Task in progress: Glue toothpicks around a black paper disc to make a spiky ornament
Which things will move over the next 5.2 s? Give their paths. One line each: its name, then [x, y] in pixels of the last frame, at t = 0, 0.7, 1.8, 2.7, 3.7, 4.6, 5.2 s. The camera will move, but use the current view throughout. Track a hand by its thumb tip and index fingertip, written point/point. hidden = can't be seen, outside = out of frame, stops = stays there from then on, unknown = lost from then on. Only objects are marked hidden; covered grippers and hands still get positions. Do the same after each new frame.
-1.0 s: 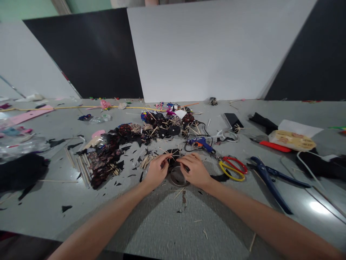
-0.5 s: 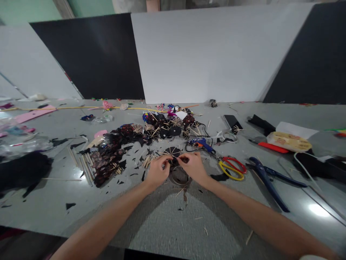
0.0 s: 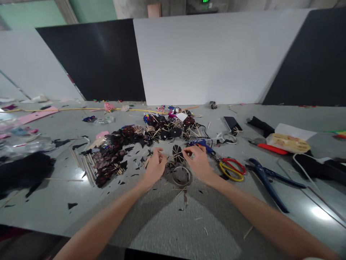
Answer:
black paper disc with toothpicks: [177, 153] [178, 156] [176, 161] [178, 161] [175, 158] stops
left hand: [165, 155]/[164, 151] [178, 164]/[171, 152] [178, 168]/[170, 147] [180, 169]/[173, 153] [167, 159]/[170, 155] [177, 157]/[178, 150] [177, 158]/[181, 155]
right hand: [183, 151]/[183, 153] [185, 151]/[183, 152] [178, 161]/[177, 160] [180, 161]/[180, 164] [178, 164]/[178, 166] stops

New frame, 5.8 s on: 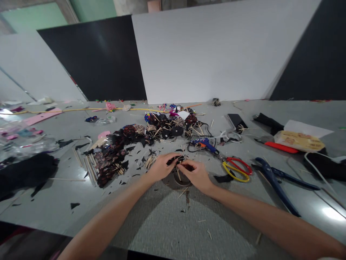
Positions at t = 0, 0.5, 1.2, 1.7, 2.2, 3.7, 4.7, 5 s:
black paper disc with toothpicks: [177, 161] [177, 163] [177, 164] [177, 164] [177, 164] [177, 165] [177, 168] [177, 169]
left hand: [177, 159]/[183, 156] [176, 162]/[183, 159] [176, 163]/[183, 161] [176, 163]/[182, 161] [176, 164]/[182, 162] [175, 168]/[187, 160] [179, 174]/[184, 162] [181, 175]/[184, 163]

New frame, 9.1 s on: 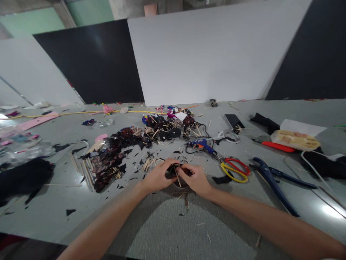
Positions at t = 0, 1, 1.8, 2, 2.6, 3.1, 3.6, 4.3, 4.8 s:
left hand: [177, 177]/[179, 164] [178, 177]/[179, 165] [182, 188]/[181, 162] stops

